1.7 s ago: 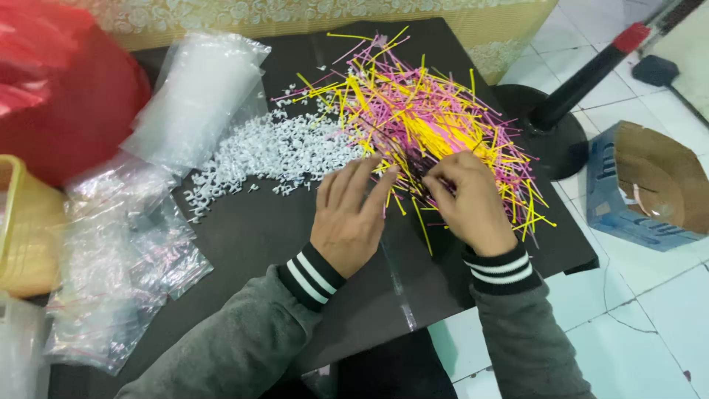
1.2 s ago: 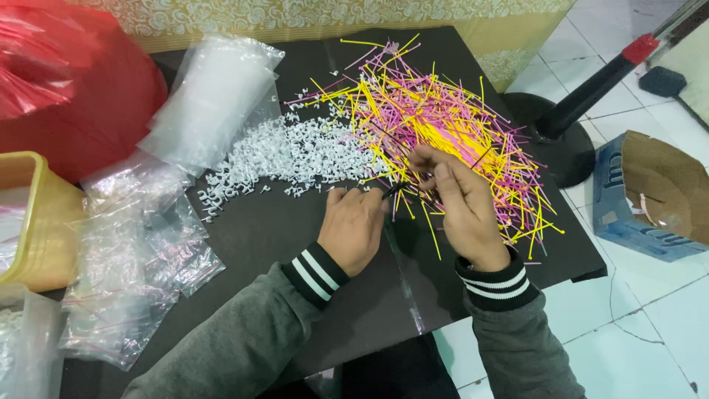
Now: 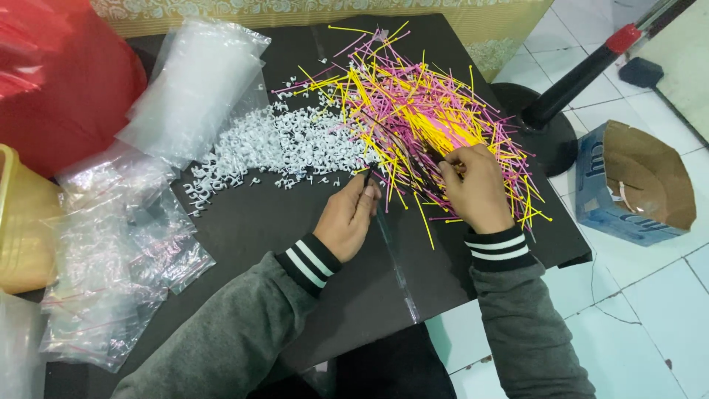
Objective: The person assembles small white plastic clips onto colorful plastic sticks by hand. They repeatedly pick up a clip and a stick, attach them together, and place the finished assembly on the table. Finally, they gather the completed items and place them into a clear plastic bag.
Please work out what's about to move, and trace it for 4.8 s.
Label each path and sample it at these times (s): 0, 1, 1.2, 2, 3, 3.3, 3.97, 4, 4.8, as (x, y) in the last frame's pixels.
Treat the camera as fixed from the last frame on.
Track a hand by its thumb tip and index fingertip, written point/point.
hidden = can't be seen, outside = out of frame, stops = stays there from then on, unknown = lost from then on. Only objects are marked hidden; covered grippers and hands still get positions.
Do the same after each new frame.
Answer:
large bundle of black plastic sticks: (367, 181) (378, 183) (380, 181) (371, 176) (370, 176) (371, 177) (366, 170) (361, 168) (379, 197)
left hand: (365, 186)/(379, 199) (372, 187)/(381, 201) (370, 187)/(383, 203) (366, 182)/(378, 199) (366, 183)/(377, 198) (366, 184)/(378, 199) (360, 179)/(372, 192) (358, 177)/(369, 190) (382, 206)/(385, 210)
right hand: (444, 164)/(446, 160) (405, 182)/(398, 162) (424, 165)/(415, 156) (423, 177)/(433, 165) (443, 161)/(446, 160) (459, 156)/(454, 158) (450, 156)/(441, 162) (443, 164)/(433, 170) (380, 194)/(393, 217)

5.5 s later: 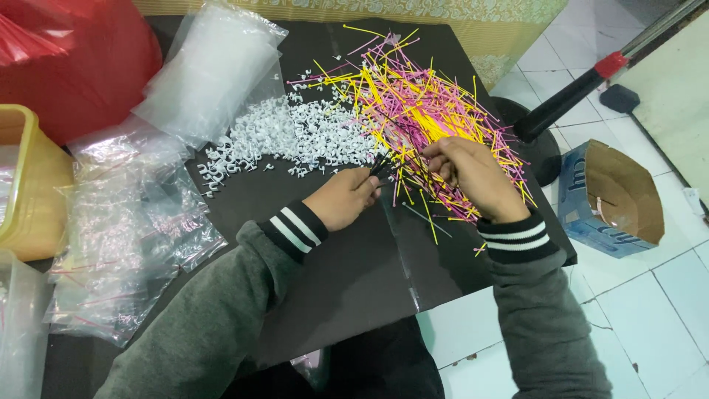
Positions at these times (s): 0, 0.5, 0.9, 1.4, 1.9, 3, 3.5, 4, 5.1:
large bundle of black plastic sticks: (378, 170) (372, 172) (373, 178) (369, 167) (389, 174) (378, 180) (386, 178) (393, 184) (392, 191)
left hand: (377, 178)/(376, 197) (377, 181)/(386, 196) (381, 183)/(391, 194) (374, 173)/(385, 185) (391, 180)/(399, 199) (377, 187)/(384, 199) (389, 191)/(390, 196) (392, 197)/(396, 199) (397, 203)/(403, 212)
right hand: (442, 141)/(425, 153) (502, 163)/(473, 157) (408, 212)/(377, 212) (440, 174)/(425, 152) (413, 183)/(412, 168) (391, 187)/(394, 177) (394, 184)/(396, 172) (406, 188)/(404, 175) (426, 164)/(397, 155)

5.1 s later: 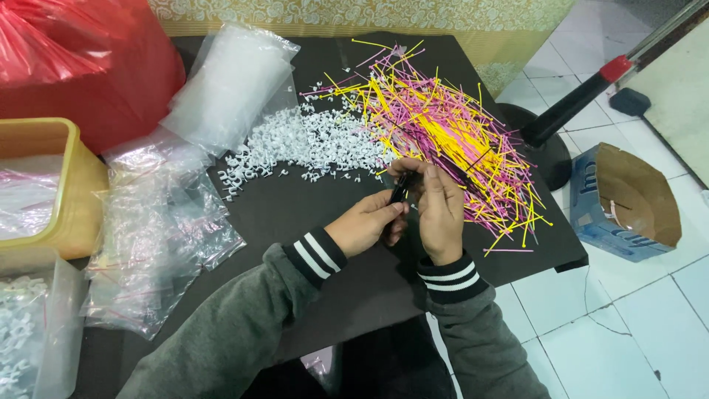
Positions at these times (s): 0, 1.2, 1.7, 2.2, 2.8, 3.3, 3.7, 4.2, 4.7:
large bundle of black plastic sticks: (399, 194) (373, 194) (376, 196) (366, 195) (320, 220) (313, 233) (310, 232) (333, 232) hidden
left hand: (404, 206)/(410, 214) (382, 178)/(386, 184) (381, 186)/(394, 194) (376, 193)/(389, 202) (321, 217)/(322, 233) (312, 226)/(289, 212) (320, 265)/(296, 196) (340, 229)/(338, 202) (442, 154)/(440, 140)
right hand: (430, 167)/(402, 159) (374, 211)/(421, 166) (391, 209)/(414, 181) (373, 208)/(356, 218) (330, 230)/(329, 255) (329, 238)/(338, 244) (329, 246)/(331, 228) (420, 215)/(419, 207) (446, 182)/(453, 173)

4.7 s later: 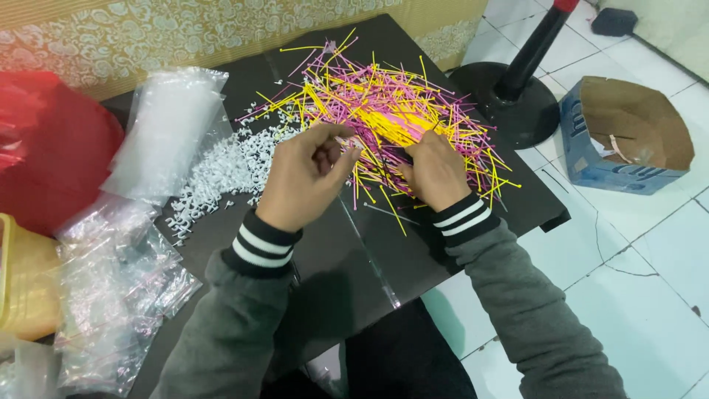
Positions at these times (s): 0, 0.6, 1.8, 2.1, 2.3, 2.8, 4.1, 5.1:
large bundle of black plastic sticks: hidden hidden (258, 239) (258, 239) (258, 239) (258, 239) (278, 261) (274, 250)
small bunch of black plastic sticks: (401, 155) (401, 148) (372, 165) (367, 152) (362, 154) (318, 173) hidden hidden
left hand: (354, 153)/(352, 138) (336, 145)/(338, 135) (379, 176)/(374, 186) (373, 163)/(379, 185) (373, 160)/(378, 183) (325, 161)/(342, 169) (286, 244)/(289, 237) (359, 218)/(359, 214)
right hand: (402, 169)/(407, 157) (409, 150)/(411, 146) (407, 119)/(374, 116) (406, 121)/(378, 110) (392, 135)/(367, 129) (336, 183)/(329, 170) (389, 228)/(391, 225) (406, 199)/(410, 191)

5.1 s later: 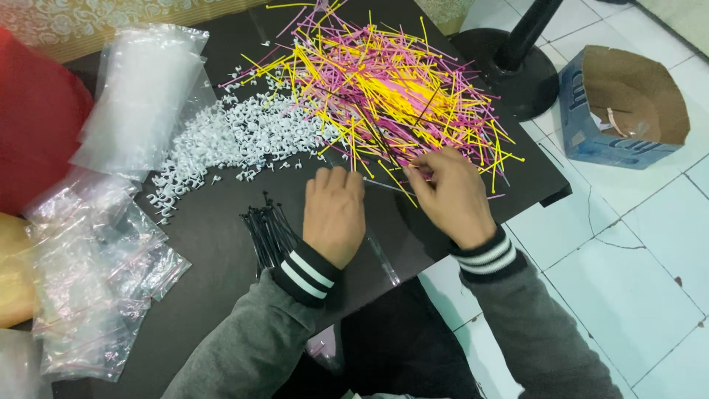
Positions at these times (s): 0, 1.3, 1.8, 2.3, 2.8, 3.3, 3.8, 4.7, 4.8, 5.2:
few thin black plastic sticks: (393, 161) (350, 150) (350, 151) (358, 160) (363, 161) (355, 164) (353, 158) (359, 159) stops
left hand: (357, 192)/(357, 188) (344, 169)/(352, 164) (347, 168)/(355, 165) (355, 167)/(363, 165) (359, 170)/(366, 166) (359, 167)/(366, 165) (353, 164)/(363, 165) (351, 169)/(364, 171) (352, 170)/(365, 172) (355, 170)/(368, 187)
right hand: (408, 172)/(411, 164) (409, 135)/(412, 136) (412, 122)/(416, 124) (371, 142)/(375, 157) (369, 144)/(374, 160) (358, 166)/(357, 161) (363, 192)/(348, 167) (369, 144)/(368, 123) (371, 143)/(368, 128) (368, 137)/(365, 129)

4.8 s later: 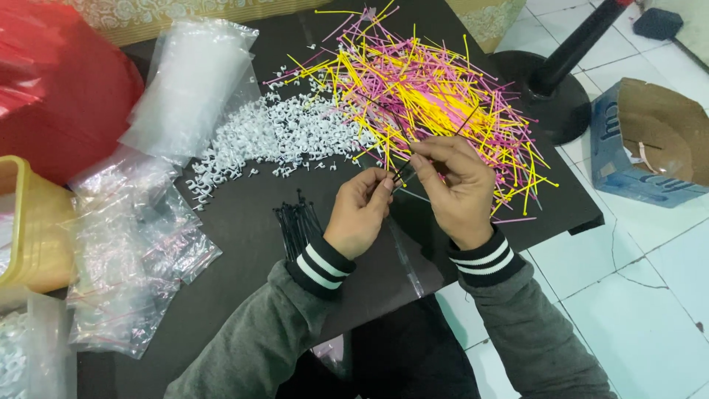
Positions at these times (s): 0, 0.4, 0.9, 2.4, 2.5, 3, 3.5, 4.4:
large bundle of black plastic sticks: (297, 226) (297, 226) (297, 226) (294, 236) (295, 236) (299, 222) (302, 206) (302, 206)
left hand: (388, 180)/(400, 184) (392, 181)/(403, 199) (400, 190)/(415, 201) (315, 275)/(268, 213) (316, 273)/(274, 212) (381, 183)/(368, 151) (401, 154)/(400, 143) (398, 155)/(398, 148)
right hand: (415, 157)/(415, 142) (411, 150)/(409, 142) (423, 144)/(420, 137) (322, 227)/(315, 222) (325, 230)/(317, 219) (475, 126)/(466, 119) (467, 125)/(464, 121) (474, 126)/(475, 126)

